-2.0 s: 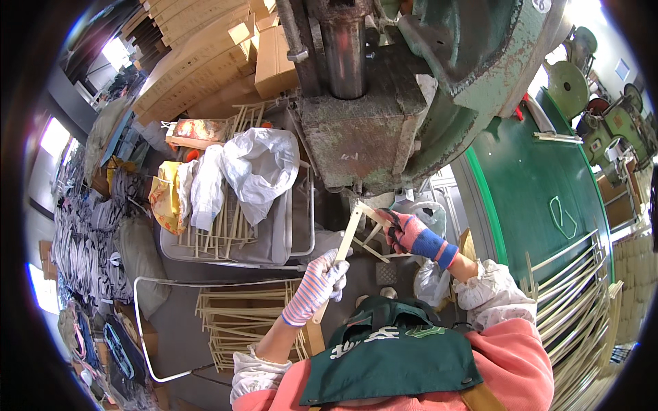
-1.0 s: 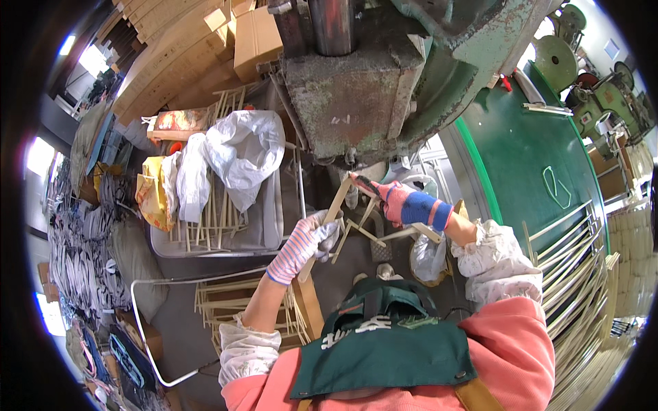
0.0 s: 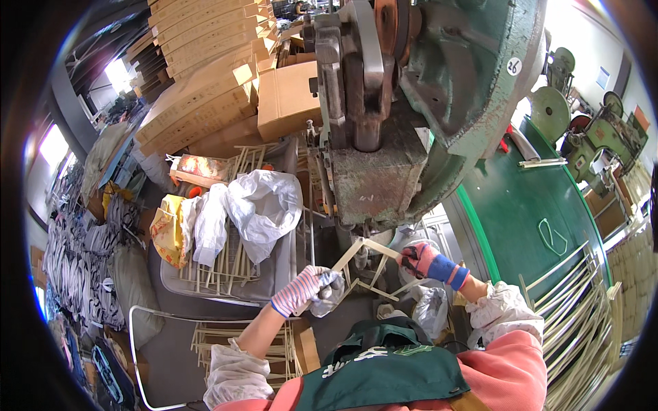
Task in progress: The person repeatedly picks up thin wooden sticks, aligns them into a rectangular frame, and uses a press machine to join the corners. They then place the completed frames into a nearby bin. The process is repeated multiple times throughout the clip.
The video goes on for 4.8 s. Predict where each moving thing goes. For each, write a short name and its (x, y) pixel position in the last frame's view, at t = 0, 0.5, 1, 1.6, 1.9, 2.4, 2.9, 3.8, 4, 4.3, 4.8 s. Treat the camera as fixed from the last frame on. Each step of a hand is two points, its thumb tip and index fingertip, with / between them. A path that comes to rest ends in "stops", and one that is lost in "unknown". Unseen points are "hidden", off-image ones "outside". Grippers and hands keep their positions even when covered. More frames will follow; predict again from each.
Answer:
cream hinged rack frame with four rods: (366, 261) (356, 312) (349, 347) (386, 363) (393, 303) (369, 271) (372, 275) (374, 280) (373, 280) (373, 278) (379, 284)
left hand: (336, 272)/(335, 286) (324, 297)/(310, 295) (175, 315)/(178, 313) (396, 364)/(400, 341) (383, 334)/(389, 326) (367, 250)/(367, 255) (365, 258)/(366, 260) (359, 260)/(355, 245) (358, 258)/(357, 244) (361, 255)/(361, 243) (366, 260)/(353, 241)
right hand: (400, 261)/(403, 267) (419, 294)/(401, 292) (486, 290)/(464, 293) (422, 352)/(412, 347) (418, 290)/(409, 282) (388, 258)/(382, 249) (384, 237)/(379, 231) (369, 249)/(363, 241) (372, 253)/(366, 245) (365, 248)/(360, 257) (368, 244)/(368, 261)

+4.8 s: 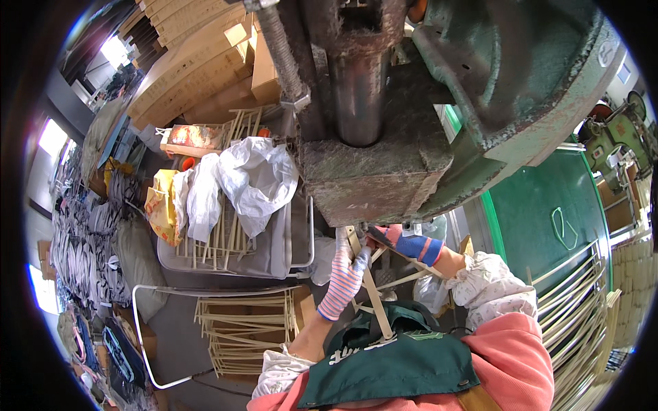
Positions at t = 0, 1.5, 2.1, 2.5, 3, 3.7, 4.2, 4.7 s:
cream hinged rack frame with four rods: (378, 272) (362, 260) (360, 262) (361, 249) (362, 246) (364, 246) (358, 280) (383, 313)
left hand: (365, 246)/(351, 223) (361, 240)/(365, 234) (363, 236)/(367, 223) (337, 289)/(343, 294) (317, 270)/(319, 284) (311, 269)/(313, 282) (306, 294)/(287, 290) (310, 336)/(291, 322)
right hand: (368, 226)/(368, 244) (369, 231)/(364, 235) (365, 249)/(370, 228) (399, 272)/(397, 263) (417, 246)/(424, 252) (419, 249)/(421, 249) (421, 287)/(433, 282) (455, 310)/(466, 296)

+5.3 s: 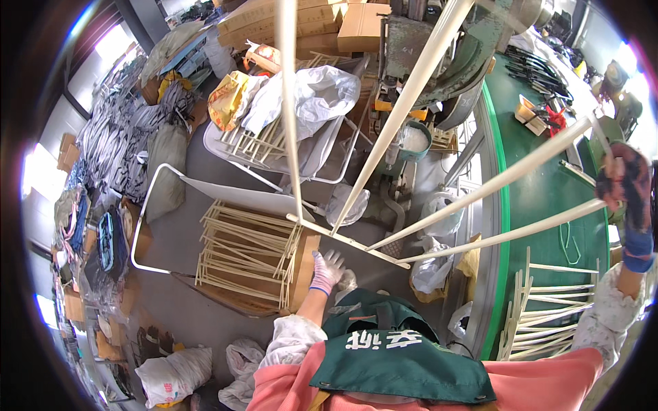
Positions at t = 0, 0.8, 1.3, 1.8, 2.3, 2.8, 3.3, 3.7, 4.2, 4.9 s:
cream hinged rack frame with four rods: (411, 170) (259, 215) (261, 205) (209, 228) (209, 288) (210, 311) (262, 331) (189, 248) (242, 238) (275, 228)
left hand: (313, 248)/(330, 249) (213, 269)/(184, 242) unknown
right hand: (598, 166)/(589, 163) (585, 164)/(582, 161) (457, 204)/(444, 191) (288, 255)/(288, 223) (278, 263)/(270, 224) (269, 271)/(253, 248) (269, 276)/(257, 278) (288, 184)/(290, 181) (275, 218)/(269, 208) (322, 233)/(311, 206)

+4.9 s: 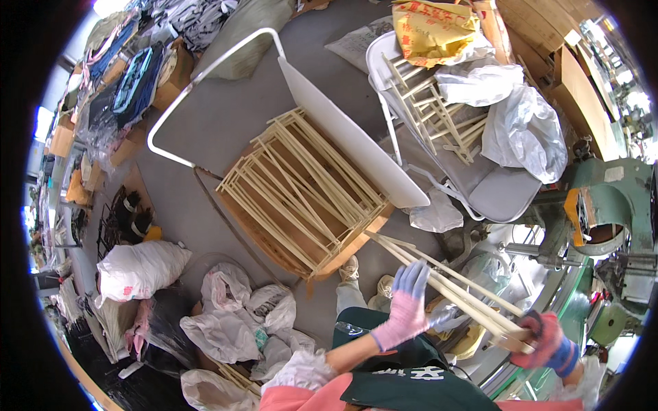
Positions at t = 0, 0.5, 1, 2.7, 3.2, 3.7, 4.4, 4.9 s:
cream hinged rack frame with four rods: (452, 290) (340, 241) (287, 221) hidden hidden hidden hidden hidden
yellow printed sack: (435, 33) (435, 33) (435, 33) (435, 33) (448, 3) (520, 49) (594, 137) (553, 126)
folded white sack: (479, 82) (479, 82) (479, 82) (479, 82) (479, 74) (457, 20) (613, 181) (591, 157)
large open white woven sack: (524, 134) (524, 134) (524, 134) (524, 134) (524, 134) (524, 134) (526, 129) (495, 137)
left hand: (452, 310)/(443, 271) (360, 235)/(353, 235) (291, 214)/(290, 213) (484, 103)/(470, 64) (430, 5)/outside (429, 37)/(406, 22) (528, 102)/(511, 100) (507, 108)/(496, 111)
right hand: (517, 356)/(525, 324) (428, 300)/(427, 296) (323, 272)/(323, 273) (522, 231)/(530, 216) (482, 91)/(485, 87) (473, 75)/(474, 47) (600, 159)/(603, 149) (585, 133)/(593, 124)

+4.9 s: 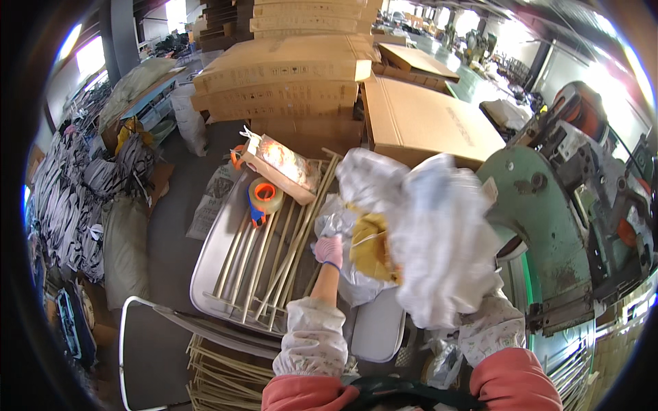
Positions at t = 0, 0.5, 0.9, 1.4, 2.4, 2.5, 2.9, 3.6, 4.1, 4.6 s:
yellow printed sack: (374, 247) hidden hidden hidden (284, 366) outside outside hidden hidden (330, 274)
large open white woven sack: (350, 252) (372, 276) (361, 261) (386, 249) (322, 346) (335, 410) outside (416, 351) (390, 313) (387, 307)
left hand: (335, 232)/(329, 240) (333, 268)/(330, 255) (372, 315)/(367, 280) (332, 245)/(319, 231) (281, 387)/(263, 370) outside outside (423, 389)/(416, 385) (375, 328)/(370, 324) (348, 348)/(340, 340)
right hand: (416, 212)/(421, 186) (366, 267)/(360, 255) (361, 261)/(356, 241) (383, 254)/(386, 225) (278, 346)/(283, 294) (286, 404)/(278, 367) outside/(348, 395) (423, 372)/(422, 368) (377, 304)/(378, 299) (348, 312)/(347, 314)

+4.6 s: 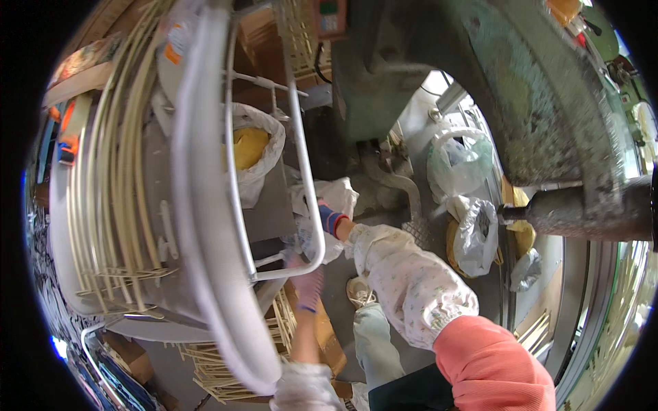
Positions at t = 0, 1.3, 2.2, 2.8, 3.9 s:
left hand: (313, 257)/(294, 249) (572, 344)/(573, 329) (643, 285)/(631, 268) unknown
right hand: (298, 193)/(303, 197) (616, 314)/(617, 310) unknown

